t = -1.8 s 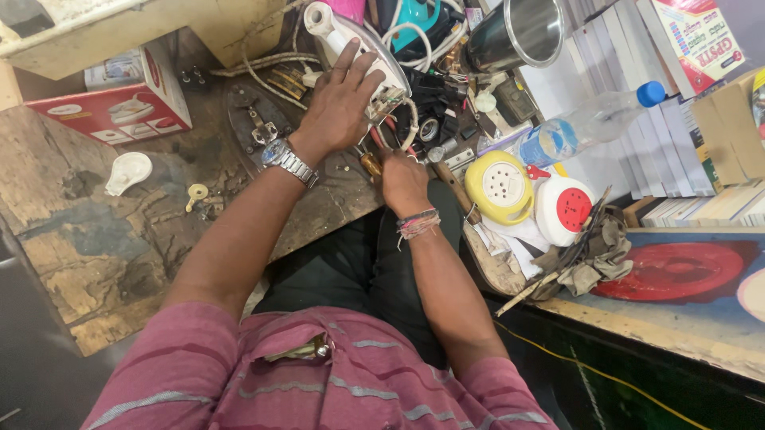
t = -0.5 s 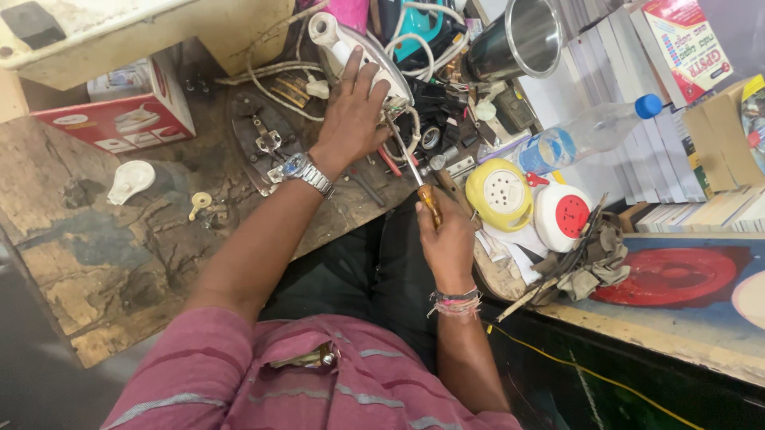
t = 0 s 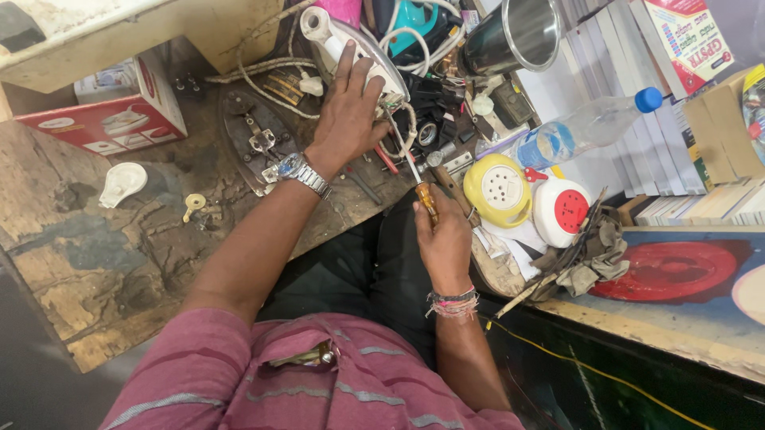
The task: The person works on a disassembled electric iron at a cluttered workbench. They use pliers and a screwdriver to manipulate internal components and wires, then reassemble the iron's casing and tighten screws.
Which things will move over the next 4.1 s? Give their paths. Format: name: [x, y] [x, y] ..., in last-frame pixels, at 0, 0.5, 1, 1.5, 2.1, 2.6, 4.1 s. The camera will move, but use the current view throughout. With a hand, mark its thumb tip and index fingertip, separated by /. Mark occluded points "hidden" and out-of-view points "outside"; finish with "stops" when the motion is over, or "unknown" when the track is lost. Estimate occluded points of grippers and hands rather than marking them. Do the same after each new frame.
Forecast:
right hand: [418, 204]/[432, 186] [417, 204]/[430, 187] [419, 206]/[432, 187] [418, 196]/[425, 173] [429, 188]/[422, 187] [429, 189]/[416, 177] [422, 186]/[430, 174]

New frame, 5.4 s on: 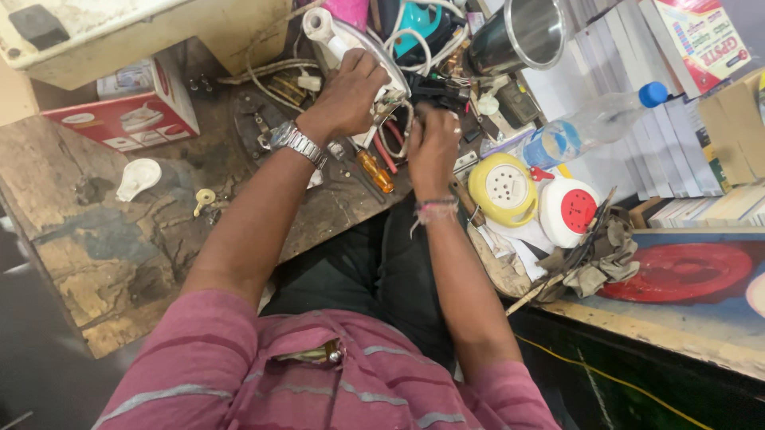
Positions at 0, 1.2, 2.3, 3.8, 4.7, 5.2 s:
white sleeved wire of the iron: [409, 121] [392, 116] [393, 121] hidden hidden [395, 105]
right hand: [413, 128]/[418, 109] [385, 120]/[389, 113] [390, 125]/[395, 121] [390, 117]/[394, 108] [391, 120]/[391, 117] [393, 109]/[399, 107]

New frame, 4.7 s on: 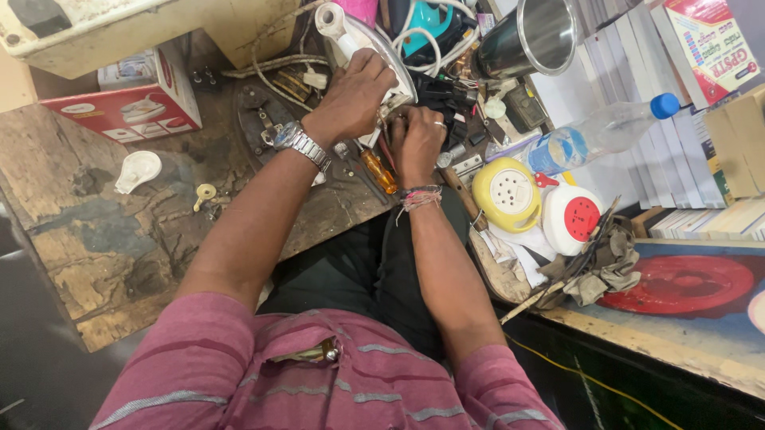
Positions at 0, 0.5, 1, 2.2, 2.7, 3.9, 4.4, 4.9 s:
white sleeved wire of the iron: hidden [402, 105] hidden hidden [395, 127] hidden hidden [405, 135]
right hand: [396, 120]/[397, 117] [399, 109]/[405, 107] [391, 116]/[396, 111] [391, 110]/[395, 106] [391, 127]/[390, 118] [390, 110]/[394, 105] [394, 110]/[396, 104] [380, 174]/[381, 152]

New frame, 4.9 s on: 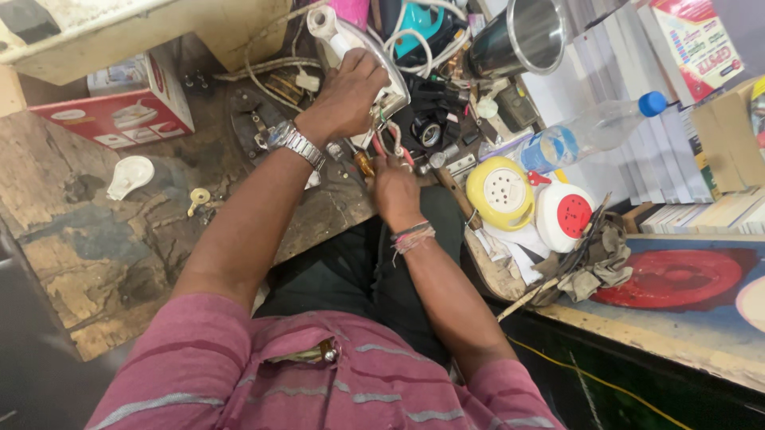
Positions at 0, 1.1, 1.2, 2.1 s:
screwdriver with amber handle: [360, 158] [426, 187] stops
left hand: [369, 109]/[384, 83] [386, 140]/[383, 84] stops
right hand: [374, 175]/[374, 153] [430, 199]/[433, 191] stops

